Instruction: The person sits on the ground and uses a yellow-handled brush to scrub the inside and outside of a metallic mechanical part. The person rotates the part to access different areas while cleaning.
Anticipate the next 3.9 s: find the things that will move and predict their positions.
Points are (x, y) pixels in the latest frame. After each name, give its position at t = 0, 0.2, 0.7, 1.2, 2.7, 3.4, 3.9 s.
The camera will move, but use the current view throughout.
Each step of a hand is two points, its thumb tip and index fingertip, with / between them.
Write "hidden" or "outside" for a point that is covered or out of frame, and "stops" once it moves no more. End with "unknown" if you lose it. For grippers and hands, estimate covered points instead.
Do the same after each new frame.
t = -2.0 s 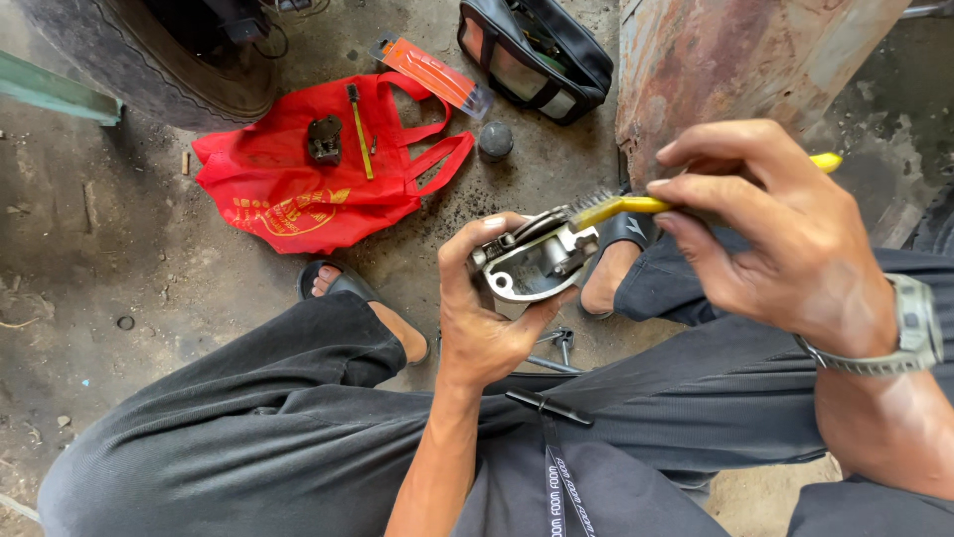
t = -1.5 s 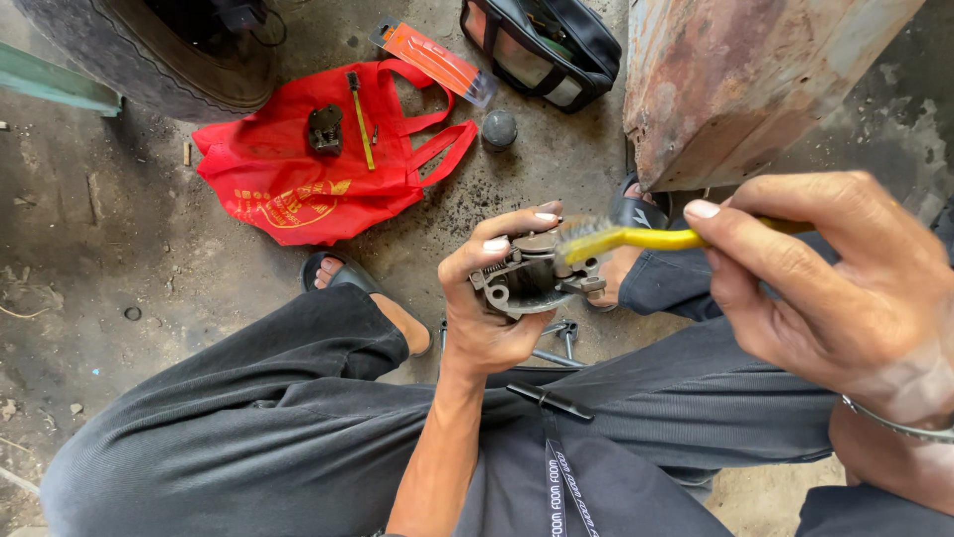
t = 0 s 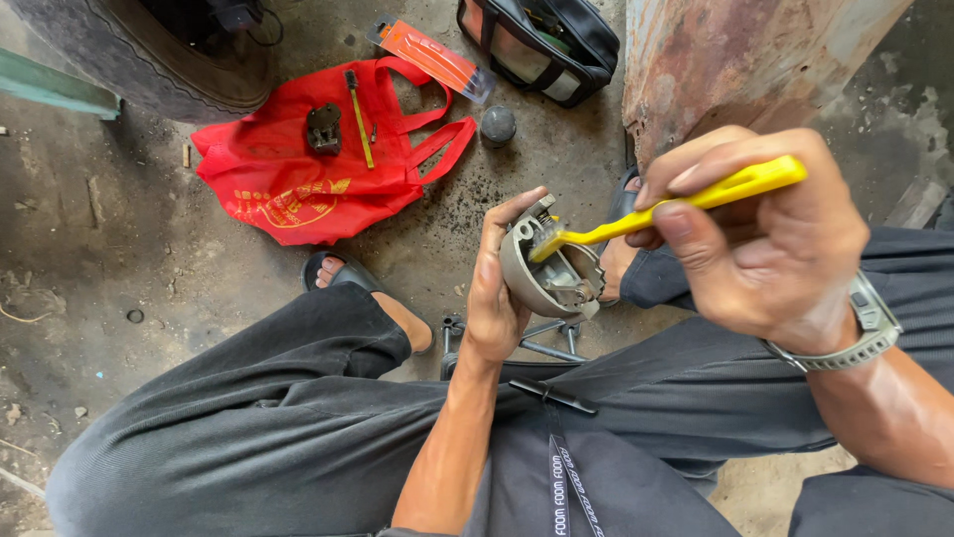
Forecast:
gray metal mechanical housing: (552, 264) (552, 272) (547, 274) (544, 274) (529, 270) (523, 275) (517, 265)
yellow-handled wire brush: (668, 210) (647, 216) (692, 243) (675, 261) (627, 324) (753, 308) (661, 284)
left hand: (489, 261)/(536, 195) (479, 237)/(542, 206) (479, 229)/(541, 207) (482, 234)/(541, 208) (466, 247)/(512, 204) (463, 251)/(507, 210) (446, 256)/(491, 212)
right hand: (669, 206)/(702, 176) (648, 213)/(678, 185) (686, 240)/(728, 223) (677, 257)/(706, 240) (626, 328)/(674, 321) (701, 286)/(706, 303) (710, 281)/(649, 272)

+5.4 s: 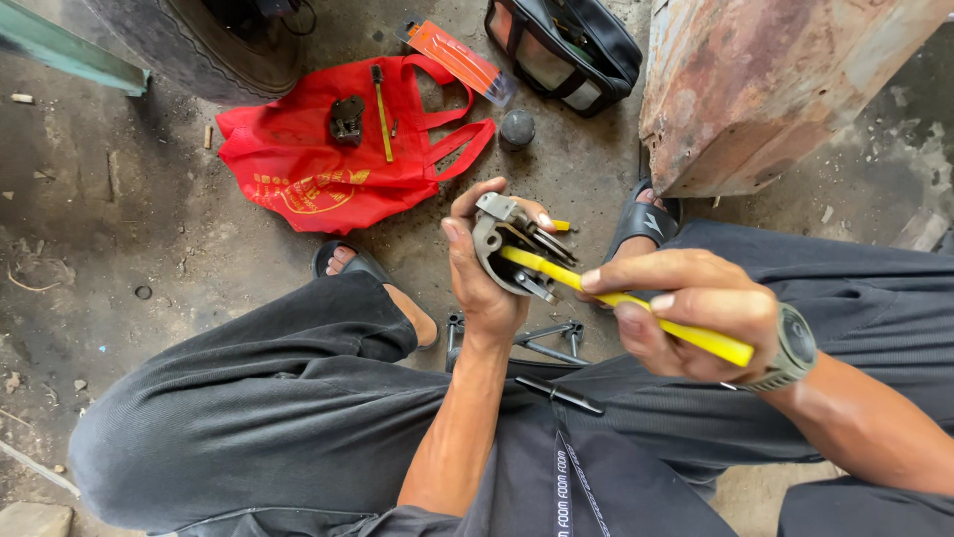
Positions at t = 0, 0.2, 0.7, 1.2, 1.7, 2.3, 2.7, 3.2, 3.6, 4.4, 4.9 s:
gray metal mechanical housing: (519, 248) (511, 246) (501, 231) (516, 235) (502, 236) (511, 239) (511, 238) (530, 248) (510, 246) (489, 237) (492, 233)
yellow-handled wire brush: (623, 303) (628, 302) (642, 299) (607, 289) (616, 303) (610, 296) (605, 290) (601, 306) (705, 342) (627, 321) (607, 318)
left hand: (445, 226)/(498, 186) (440, 221)/(489, 180) (428, 215)/(470, 169) (439, 218)/(483, 173) (429, 221)/(470, 175) (435, 220)/(481, 175) (440, 219)/(488, 175) (460, 217)/(516, 182) (445, 210)/(504, 177) (421, 212)/(476, 171) (417, 212)/(475, 176)
right hand: (646, 320)/(677, 317) (639, 317)/(672, 315) (640, 309)/(665, 320) (618, 307)/(645, 311) (622, 319)/(656, 320) (615, 311)/(644, 310) (613, 309)/(643, 314) (610, 319)/(614, 306) (729, 359)/(688, 310) (633, 336)/(617, 302) (612, 345)/(589, 294)

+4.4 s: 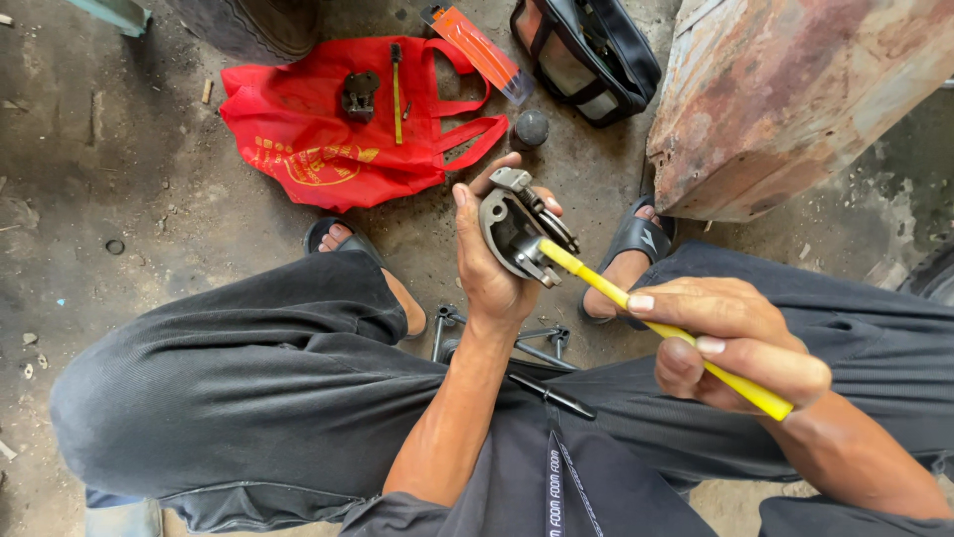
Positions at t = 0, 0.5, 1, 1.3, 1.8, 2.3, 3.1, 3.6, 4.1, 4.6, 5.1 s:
gray metal mechanical housing: (523, 227) (526, 224) (545, 230) (550, 234) (563, 240) (568, 245) (573, 255) (569, 256) (559, 255) (575, 260) (566, 246)
yellow-handled wire brush: (662, 324) (644, 319) (625, 287) (636, 281) (657, 263) (773, 220) (713, 157) (651, 187) (645, 220) (648, 218) (652, 215)
left hand: (459, 193)/(518, 159) (454, 192)/(517, 164) (482, 198)/(534, 174) (491, 201)/(542, 176) (503, 203)/(554, 185) (504, 201)/(562, 188) (508, 213)/(549, 202) (506, 212)/(552, 202) (494, 205)/(538, 198) (515, 206)/(555, 207) (503, 203)/(555, 187)
right hand: (666, 339)/(653, 304) (645, 346)/(629, 293) (639, 353)/(666, 341) (626, 335)/(662, 339) (681, 318)/(725, 326) (819, 227)/(864, 214) (770, 164)/(795, 159) (674, 213)/(636, 173) (655, 232)/(634, 206) (655, 237)/(643, 205) (648, 225)/(650, 208)

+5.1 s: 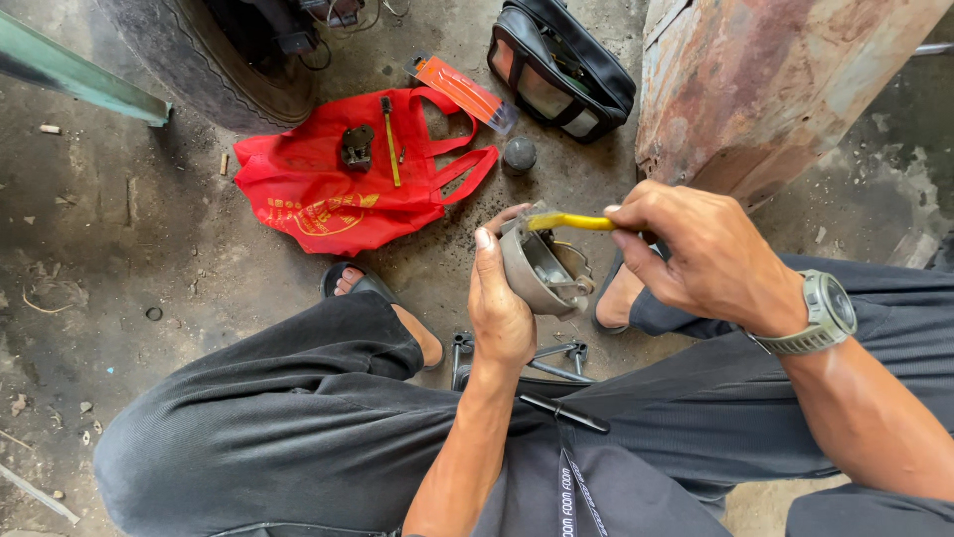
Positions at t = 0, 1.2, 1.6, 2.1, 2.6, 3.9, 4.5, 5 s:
gray metal mechanical housing: (544, 264) (538, 276) (518, 270) (529, 269) (518, 269) (525, 269) stops
yellow-handled wire brush: (617, 225) (599, 228) (627, 174) (595, 215) (609, 209) (603, 215) (608, 205) (599, 225)
left hand: (477, 233)/(527, 211) (461, 247)/(508, 218) (450, 248)/(499, 216) (453, 252)/(496, 220) (448, 257)/(485, 222) (459, 258)/(493, 222) (459, 257)/(502, 225) (456, 258)/(493, 224)
right hand: (615, 234)/(614, 219) (586, 230)/(605, 228) (596, 196)/(619, 197) (581, 221)/(599, 217) (588, 222)/(609, 221) (587, 214)/(599, 227) (591, 215)/(604, 214) (588, 226)/(599, 226)

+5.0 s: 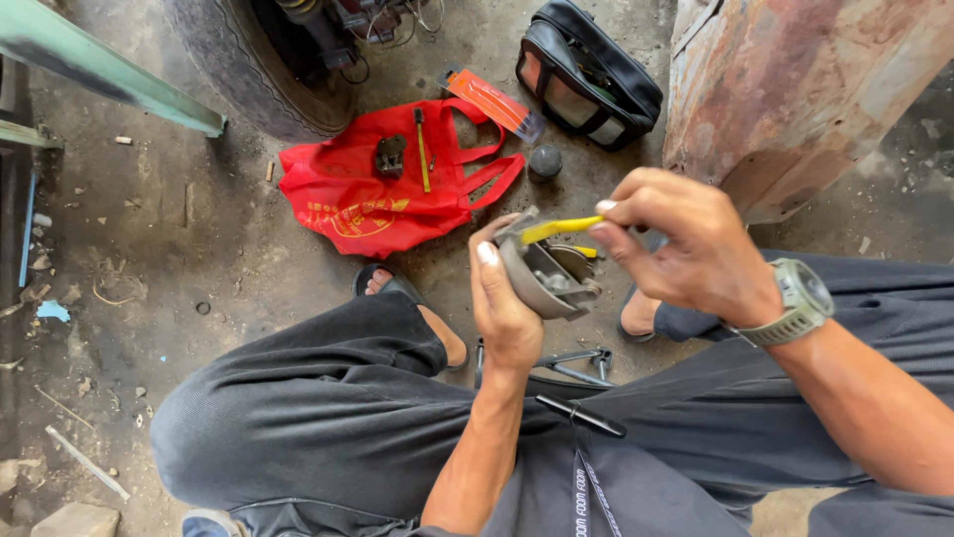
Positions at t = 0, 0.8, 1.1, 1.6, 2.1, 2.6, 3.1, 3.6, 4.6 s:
yellow-handled wire brush: (614, 221) (627, 198) (622, 211) (613, 224) (637, 198) (634, 208) (649, 194) (632, 218) (642, 216)
left hand: (478, 251)/(514, 220) (473, 251)/(522, 216) (470, 249)/(518, 221) (475, 245)/(522, 217) (473, 242)/(517, 214) (484, 237)/(530, 205) (479, 236)/(531, 210) (487, 236)/(544, 210) (482, 235)/(521, 205)
right hand: (603, 221)/(614, 221) (609, 206)/(626, 216) (603, 214)/(618, 223) (608, 219)/(621, 228) (618, 204)/(637, 214) (621, 210)/(639, 218) (632, 204)/(656, 206) (617, 222)/(638, 223) (628, 220)/(639, 211)

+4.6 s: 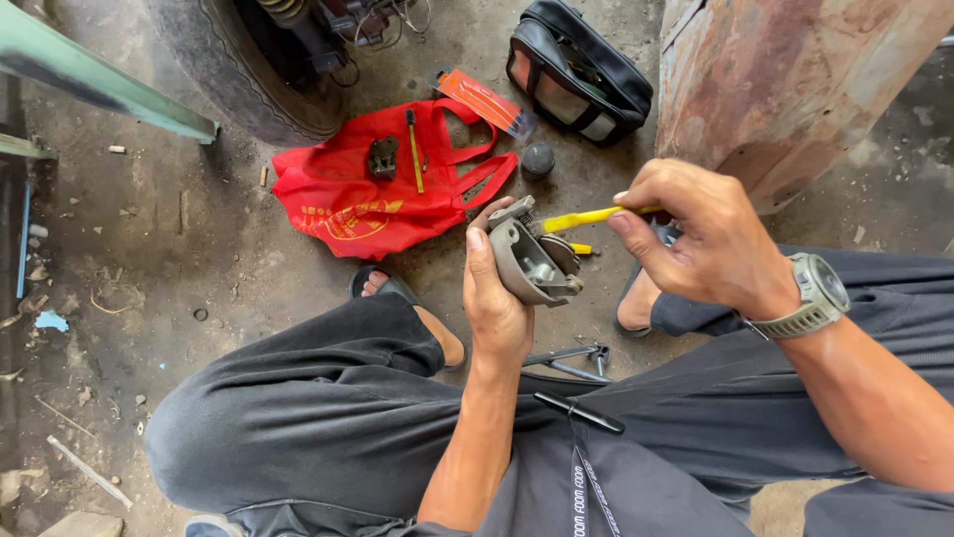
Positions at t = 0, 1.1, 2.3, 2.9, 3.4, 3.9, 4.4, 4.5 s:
yellow-handled wire brush: (629, 210) (615, 180) (610, 222) (615, 213) (605, 218) (637, 185) (630, 200) (627, 209)
left hand: (470, 233)/(510, 202) (493, 242)/(520, 210) (481, 240)/(520, 215) (472, 232)/(514, 204) (474, 233)/(518, 214) (463, 234)/(507, 213) (460, 228)/(509, 204) (457, 227)/(508, 196)
right hand: (615, 214)/(627, 205) (606, 198)/(612, 192) (600, 225)/(612, 237) (605, 216)/(616, 214) (593, 223)/(616, 223) (622, 195)/(649, 198) (626, 211)/(644, 199) (621, 225)/(630, 210)

